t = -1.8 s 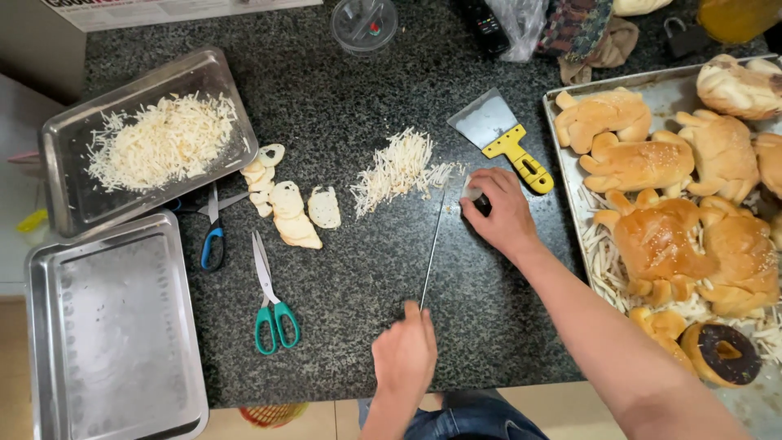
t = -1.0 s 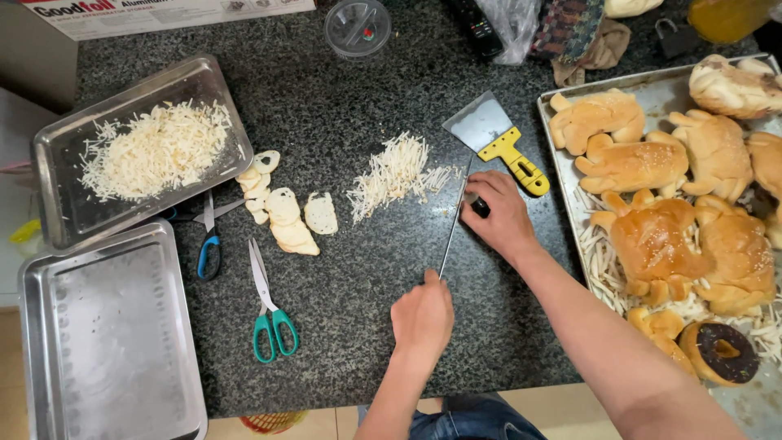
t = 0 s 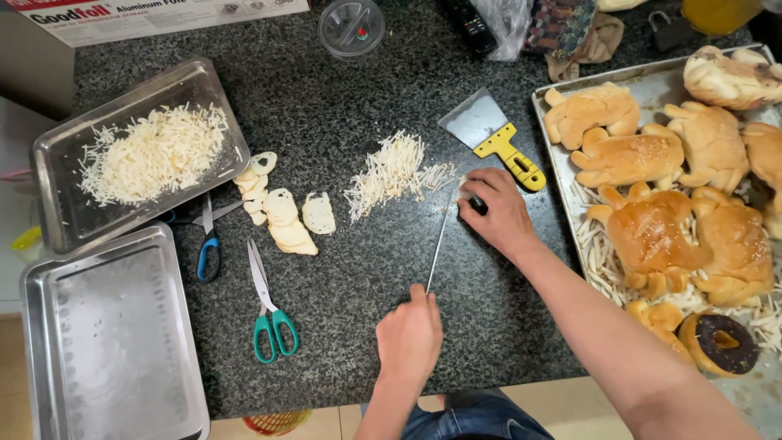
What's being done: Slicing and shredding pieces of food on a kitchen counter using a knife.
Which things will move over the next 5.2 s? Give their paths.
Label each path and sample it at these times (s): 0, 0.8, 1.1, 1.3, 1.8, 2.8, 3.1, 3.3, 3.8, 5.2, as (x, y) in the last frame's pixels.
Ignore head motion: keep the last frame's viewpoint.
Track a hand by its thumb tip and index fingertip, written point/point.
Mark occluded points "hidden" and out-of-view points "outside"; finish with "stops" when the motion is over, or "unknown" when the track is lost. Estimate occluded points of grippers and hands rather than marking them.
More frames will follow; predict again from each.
long serrated knife: (437, 251) (441, 258) (444, 253) (433, 278) (445, 246) (439, 272) (426, 259) (441, 246) (445, 248) (436, 254)
left hand: (428, 299)/(418, 305) (431, 309)/(421, 311) (434, 306)/(423, 309) (422, 329)/(412, 331) (435, 295)/(424, 298) (429, 324)/(419, 327) (420, 307)/(410, 312) (431, 296)/(419, 298) (435, 296)/(424, 300) (427, 304)/(417, 308)

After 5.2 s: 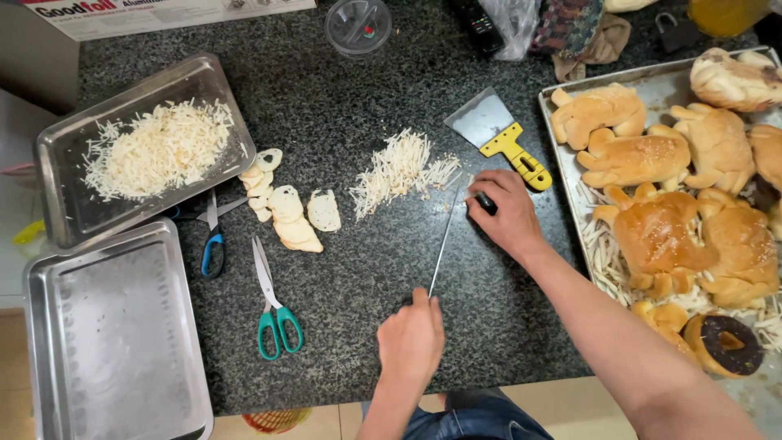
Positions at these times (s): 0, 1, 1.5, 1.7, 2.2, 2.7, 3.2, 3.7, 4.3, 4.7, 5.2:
long serrated knife: (441, 253) (450, 256) (435, 270) (445, 250) (457, 239) (455, 247) (448, 250) (455, 244) (454, 251) (435, 257) (453, 251)
left hand: (432, 303)/(421, 308) (439, 311)/(429, 310) (428, 319)/(417, 324) (436, 298)/(427, 303) (448, 288)/(437, 291) (446, 301)/(433, 300) (438, 300)/(429, 304) (444, 294)/(433, 297) (442, 303)/(433, 305) (427, 305)/(417, 308) (441, 298)/(430, 300)

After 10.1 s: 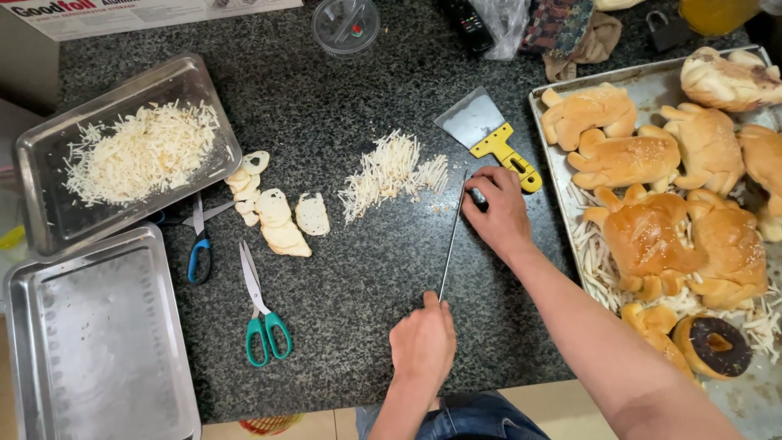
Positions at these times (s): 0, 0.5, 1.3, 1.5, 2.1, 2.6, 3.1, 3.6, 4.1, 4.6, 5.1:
long serrated knife: (448, 258) (446, 268) (448, 260) (450, 261) (449, 273) (435, 262) (403, 255) (382, 207) (370, 211) (254, 226) (246, 228)
thin white bread slice: (312, 214) (312, 214) (312, 214) (312, 214) (312, 214) (312, 214) (312, 214) (312, 214) (312, 214) (312, 214) (324, 202)
small pile of bread shreds: (387, 172) (387, 172) (387, 172) (387, 172) (387, 172) (387, 172) (387, 172) (373, 168) (367, 170) (373, 167) (373, 167)
left hand: (441, 307)/(430, 309) (439, 317)/(430, 320) (440, 310)/(429, 314) (443, 309)/(433, 314) (446, 324)/(436, 327) (428, 312)/(415, 318) (407, 311)/(404, 308) (361, 260)/(359, 249) (344, 262)/(342, 251) (247, 279)/(248, 278) (239, 281)/(240, 278)
right hand: (466, 198)/(467, 190) (464, 199)/(467, 191) (468, 198)/(468, 190) (468, 197)/(469, 190) (468, 196)/(468, 191) (486, 185)/(480, 177) (497, 176)/(495, 166) (495, 176)/(498, 161) (476, 186)/(488, 162) (353, 196)/(354, 182) (325, 214)/(357, 195)

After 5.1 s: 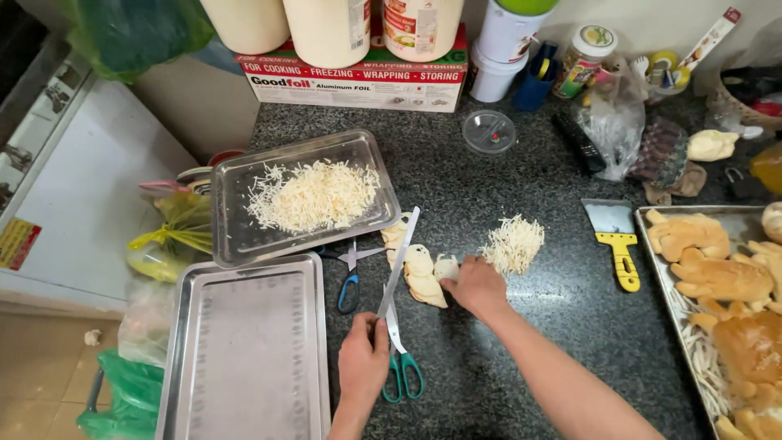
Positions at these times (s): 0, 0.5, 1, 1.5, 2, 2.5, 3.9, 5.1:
long serrated knife: (393, 279) (410, 287) (507, 306) (532, 313) (526, 323) (522, 341) (532, 336) (536, 324)
thin white bread slice: (446, 269) (511, 260) (554, 275) (552, 275) (554, 277) (557, 278) (563, 283) (563, 284)
left hand: (381, 326)/(377, 324) (407, 339)/(396, 330) (494, 353)/(482, 345) (526, 364)/(512, 368) (520, 373)/(508, 377) (517, 395)/(499, 388) (524, 385)/(508, 384) (530, 373)/(515, 379)
right hand: (445, 280)/(473, 269) (505, 264)/(509, 263) (555, 296)/(566, 286) (549, 287)/(553, 272) (547, 286)/(549, 268) (550, 285)/(552, 269) (554, 287)/(556, 274) (555, 288)/(558, 275)

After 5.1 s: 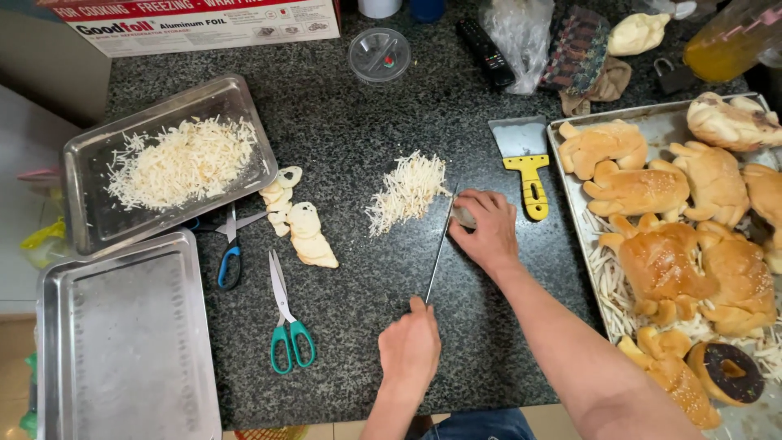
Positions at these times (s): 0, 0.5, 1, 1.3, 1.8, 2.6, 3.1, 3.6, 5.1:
long serrated knife: (436, 262) (434, 262) (431, 267) (434, 268) (434, 286) (441, 265) (442, 265) (423, 278) (429, 287)
left hand: (428, 312)/(417, 319) (427, 310)/(415, 317) (420, 316)/(409, 323) (424, 316)/(414, 323) (425, 335)/(414, 341) (434, 314)/(422, 319) (435, 314)/(423, 318) (416, 328)/(406, 332) (420, 335)/(411, 336)

